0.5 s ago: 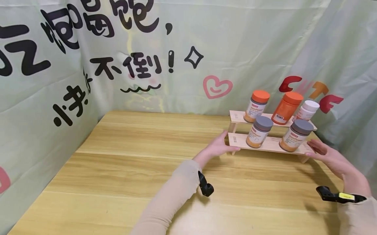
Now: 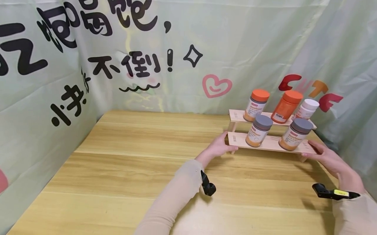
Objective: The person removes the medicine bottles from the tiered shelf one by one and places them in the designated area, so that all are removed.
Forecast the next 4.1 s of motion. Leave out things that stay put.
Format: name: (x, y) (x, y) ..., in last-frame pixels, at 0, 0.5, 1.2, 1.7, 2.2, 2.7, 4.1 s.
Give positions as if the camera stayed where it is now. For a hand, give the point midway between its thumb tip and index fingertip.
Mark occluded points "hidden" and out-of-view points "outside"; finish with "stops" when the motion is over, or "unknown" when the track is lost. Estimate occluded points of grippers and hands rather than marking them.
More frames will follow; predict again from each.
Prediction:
two-tier wooden shelf: (273, 134) (270, 133) (253, 133) (230, 131) (211, 131) (196, 132) (185, 131)
small white bottle: (306, 111) (304, 111) (285, 110) (260, 108) (241, 107) (226, 108) (214, 108)
all-orange bottle: (286, 107) (284, 107) (265, 106) (241, 104) (222, 104) (206, 104) (194, 104)
orange-capped bottle with white label: (256, 106) (253, 105) (234, 105) (211, 104) (192, 103) (176, 104) (164, 103)
gray-capped bottle: (296, 134) (293, 135) (273, 134) (250, 131) (229, 131) (214, 131) (200, 131)
gray-capped bottle: (259, 131) (255, 131) (237, 130) (214, 129) (194, 129) (179, 129) (166, 129)
left hand: (237, 139) (233, 137) (216, 137) (195, 136) (177, 137) (163, 137) (152, 136)

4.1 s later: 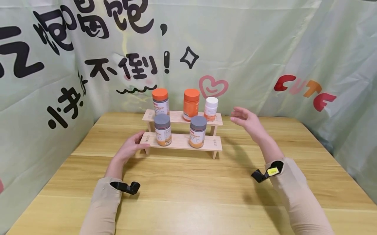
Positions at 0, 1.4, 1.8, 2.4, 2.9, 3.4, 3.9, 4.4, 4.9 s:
small white bottle: (210, 109) (223, 107) (238, 110) (241, 125) (238, 129) stops
right hand: (236, 113) (228, 101) (243, 105) (246, 121) (243, 125) (245, 122) (248, 108) (226, 93) (203, 93)

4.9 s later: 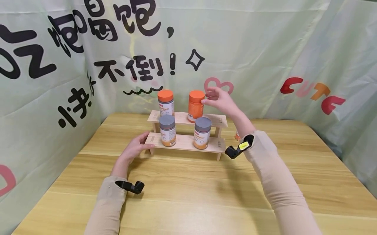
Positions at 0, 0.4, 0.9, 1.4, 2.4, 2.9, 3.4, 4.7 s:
all-orange bottle: (196, 106) (196, 106) (198, 105) (215, 101) (257, 105) (268, 117) (264, 126) (261, 131)
right hand: (208, 95) (199, 98) (202, 97) (220, 92) (265, 97) (277, 109) (273, 118) (269, 125)

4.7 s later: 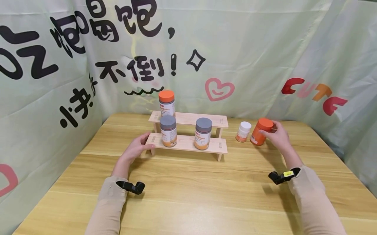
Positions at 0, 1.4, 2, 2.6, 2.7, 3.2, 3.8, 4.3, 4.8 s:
orange-capped bottle with white label: (167, 106) (167, 106) (167, 106) (167, 106) (167, 106) (167, 106) (167, 106) (173, 105) (187, 102)
right hand: (270, 125) (249, 96) (215, 85) (187, 86) (184, 88) (170, 94) (169, 96) (175, 94) (190, 91)

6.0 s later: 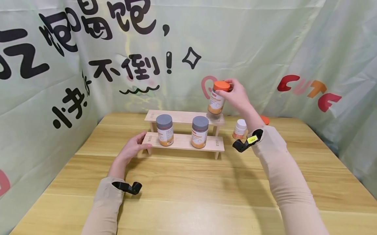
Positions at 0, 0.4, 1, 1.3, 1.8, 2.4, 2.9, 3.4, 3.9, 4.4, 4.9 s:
orange-capped bottle with white label: (219, 98) (237, 97) (262, 100) (273, 102) (290, 110) (282, 125) (280, 130) stops
right hand: (224, 86) (244, 85) (271, 88) (283, 90) (301, 99) (294, 117) (290, 122) (288, 123) (288, 122) (293, 117) (284, 110)

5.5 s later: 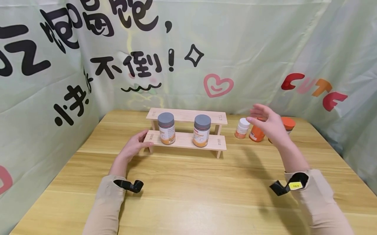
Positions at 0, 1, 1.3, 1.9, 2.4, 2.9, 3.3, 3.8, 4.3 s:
gray-capped bottle: (201, 131) (201, 131) (201, 131) (202, 130) (202, 131) (206, 132) (215, 131) (230, 130) (243, 131)
right hand: (255, 111) (217, 124) (212, 126) (206, 127) (205, 127) (209, 127) (219, 126) (234, 124) (247, 125)

